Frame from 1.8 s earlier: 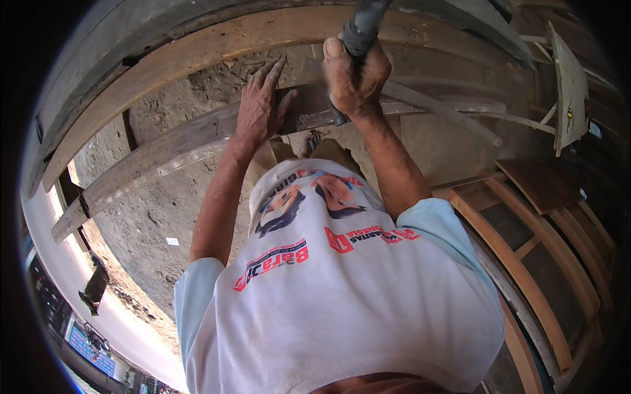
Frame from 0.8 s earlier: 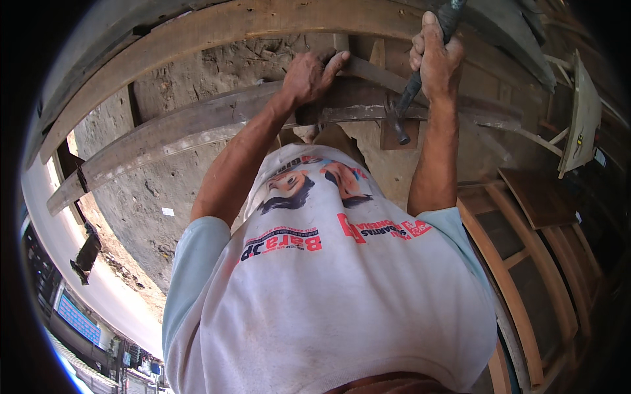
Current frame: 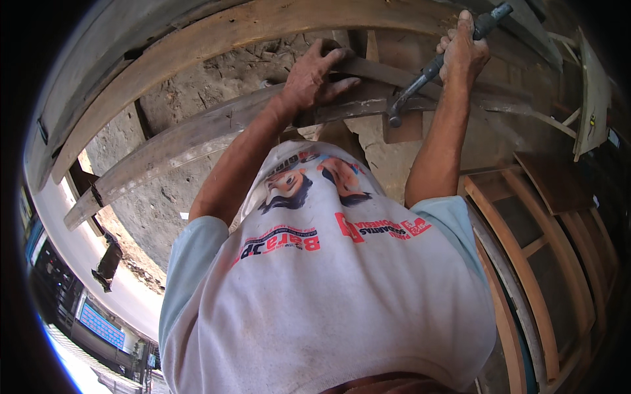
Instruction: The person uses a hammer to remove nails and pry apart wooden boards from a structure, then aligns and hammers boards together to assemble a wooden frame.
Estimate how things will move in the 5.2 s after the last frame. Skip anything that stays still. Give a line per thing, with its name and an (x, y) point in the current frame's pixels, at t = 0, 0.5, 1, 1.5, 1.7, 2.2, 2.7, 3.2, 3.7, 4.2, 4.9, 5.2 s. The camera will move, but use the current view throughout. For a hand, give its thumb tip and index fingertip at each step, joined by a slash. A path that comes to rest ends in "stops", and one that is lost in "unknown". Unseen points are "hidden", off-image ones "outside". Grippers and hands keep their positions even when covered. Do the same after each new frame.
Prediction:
claw hammer with dark pipe handle: (444, 61) (442, 64) (470, 103) (445, 64) (457, 76) (470, 101) (477, 110) (479, 119) (467, 166) (470, 172) (332, 147) (189, 221)
long thin wooden strip: (429, 89) (419, 81) (427, 88) (427, 85) (426, 84) (438, 49) outside hidden hidden hidden hidden hidden
left hand: (350, 71)/(350, 50) (359, 84)/(353, 61) (360, 86)/(350, 65) (360, 84)/(348, 66) (357, 87)/(348, 70) (337, 95)/(319, 81) (300, 127)/(289, 115) unknown
right hand: (466, 17)/(458, 29) (445, 2)/(448, 25) (501, 69)/(489, 87) (454, 7)/(453, 25) (483, 36)/(474, 55) (509, 83)/(490, 94) (516, 98)/(498, 102) (513, 119)/(492, 115) (488, 160)/(475, 159) (490, 165)/(475, 166) (305, 121)/(321, 123) (162, 219)/(178, 205)

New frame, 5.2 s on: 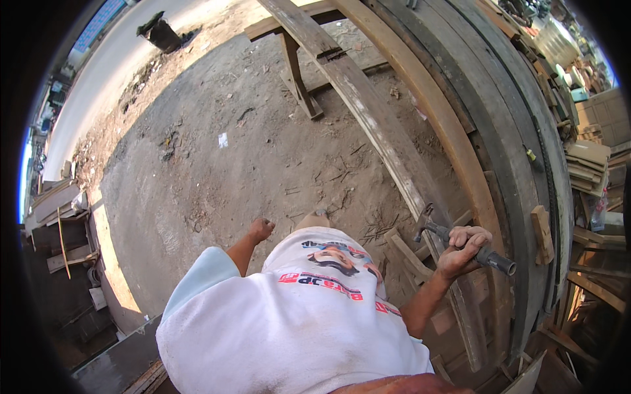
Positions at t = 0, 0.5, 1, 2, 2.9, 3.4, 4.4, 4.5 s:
claw hammer with dark pipe handle: (459, 243) (398, 119) (361, 65) (394, 48) (378, 65) (375, 58) (372, 66) (375, 73)
left hand: (273, 224)/(269, 227) (351, 164)/(350, 134) (373, 70)/(375, 74) (313, 43)/(317, 56) (303, 53)/(307, 65) (303, 54)/(306, 67) (305, 50)/(308, 63) (305, 48)/(308, 62)
right hand: (480, 232)/(469, 235) (399, 120)/(387, 114) (359, 91)/(349, 102) (441, 27)/(424, 31) (419, 44)/(405, 50) (412, 32)/(402, 40) (399, 38)/(395, 45) (401, 43)/(396, 50)

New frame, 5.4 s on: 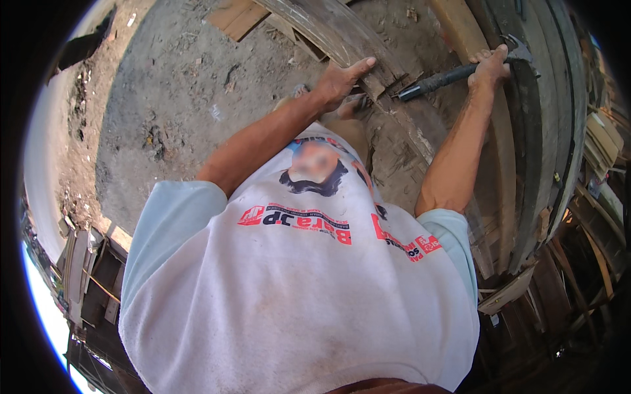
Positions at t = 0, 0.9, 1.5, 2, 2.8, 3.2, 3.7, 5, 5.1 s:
claw hammer with dark pipe handle: (459, 74) (443, 120) (418, 151) (401, 164) (425, 157) (405, 171) (411, 180) (404, 194) (403, 188)
left hand: (369, 61)/(364, 67) (376, 59)/(366, 58) (375, 58)/(367, 58) (372, 51)/(363, 57) (358, 49)/(357, 49) (364, 53)/(372, 54) (366, 56)/(374, 61) stops
right hand: (501, 47)/(491, 54) (503, 114)/(483, 127) (440, 143)/(432, 150) (384, 158)/(399, 163) (414, 155)/(421, 158) (393, 176)/(402, 177) (403, 183)/(393, 187) (400, 189)/(386, 192) (397, 183)/(383, 189)

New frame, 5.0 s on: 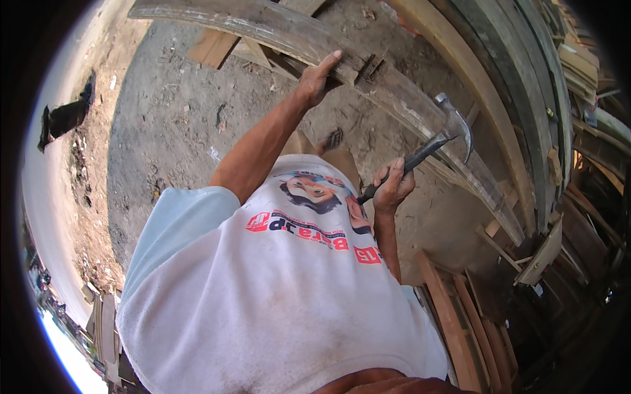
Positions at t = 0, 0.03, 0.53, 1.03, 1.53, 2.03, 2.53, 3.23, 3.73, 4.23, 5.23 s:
claw hammer with dark pipe handle: (407, 165) (404, 161) (354, 158) (360, 145) (384, 150) (379, 144) (369, 143) (445, 169) (445, 128) (362, 114) (403, 92)
left hand: (337, 54)/(343, 58) (336, 54)/(343, 58) (335, 53)/(341, 60) (336, 55)/(340, 60) (342, 56)/(346, 61) (341, 63)/(345, 69) (340, 57)/(342, 60) (349, 65)/(360, 74) (352, 72)/(357, 85) (357, 72)/(359, 81) (355, 72)/(360, 88)
right hand: (401, 160)/(390, 169) (397, 158)/(386, 168) (360, 149)/(340, 155) (355, 137)/(343, 150) (367, 149)/(370, 155) (365, 147)/(363, 154) (355, 144)/(357, 152) (461, 205)/(460, 157) (466, 109)/(464, 117) (343, 87)/(353, 93) (395, 77)/(400, 80)

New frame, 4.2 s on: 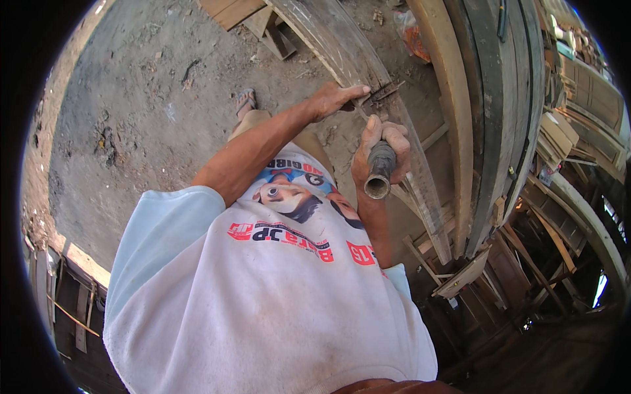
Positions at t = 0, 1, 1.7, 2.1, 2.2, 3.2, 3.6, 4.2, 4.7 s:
claw hammer with dark pipe handle: (380, 153) (423, 149) (446, 76) (446, 73) (442, 72) (461, 75) (403, 161) (356, 185) (367, 140)
left hand: (368, 90)/(362, 95) (366, 89)/(359, 101) (365, 93)/(354, 103) (367, 95)/(354, 104) (370, 91)/(363, 98) (366, 98)/(354, 118) (367, 82)/(372, 90) (393, 156)/(405, 121) (337, 77)/(371, 50)
right hand: (369, 117)/(381, 132) (424, 133)/(425, 136) (463, 42)/(462, 55) (457, 37)/(458, 54) (450, 34)/(452, 53) (454, 41)/(454, 62) (431, 205)/(431, 176) (344, 182)/(343, 182) (357, 143)/(362, 149)

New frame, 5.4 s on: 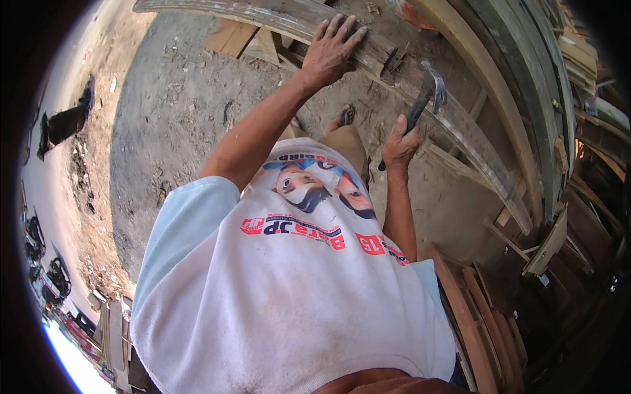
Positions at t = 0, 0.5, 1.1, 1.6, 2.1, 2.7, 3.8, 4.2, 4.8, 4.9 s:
claw hammer with dark pipe handle: (410, 122) (410, 122) (472, 117) (431, 37) (387, 34) (387, 36) (430, 71) (420, 28) (409, 20) (408, 20)
right hand: (400, 114)/(398, 122) (401, 113)/(403, 121) (464, 109)/(462, 94) outside/(421, 10) outside/(342, 1) outside/(347, 2) (403, 49)/(413, 55) outside/(415, 2) outside outside

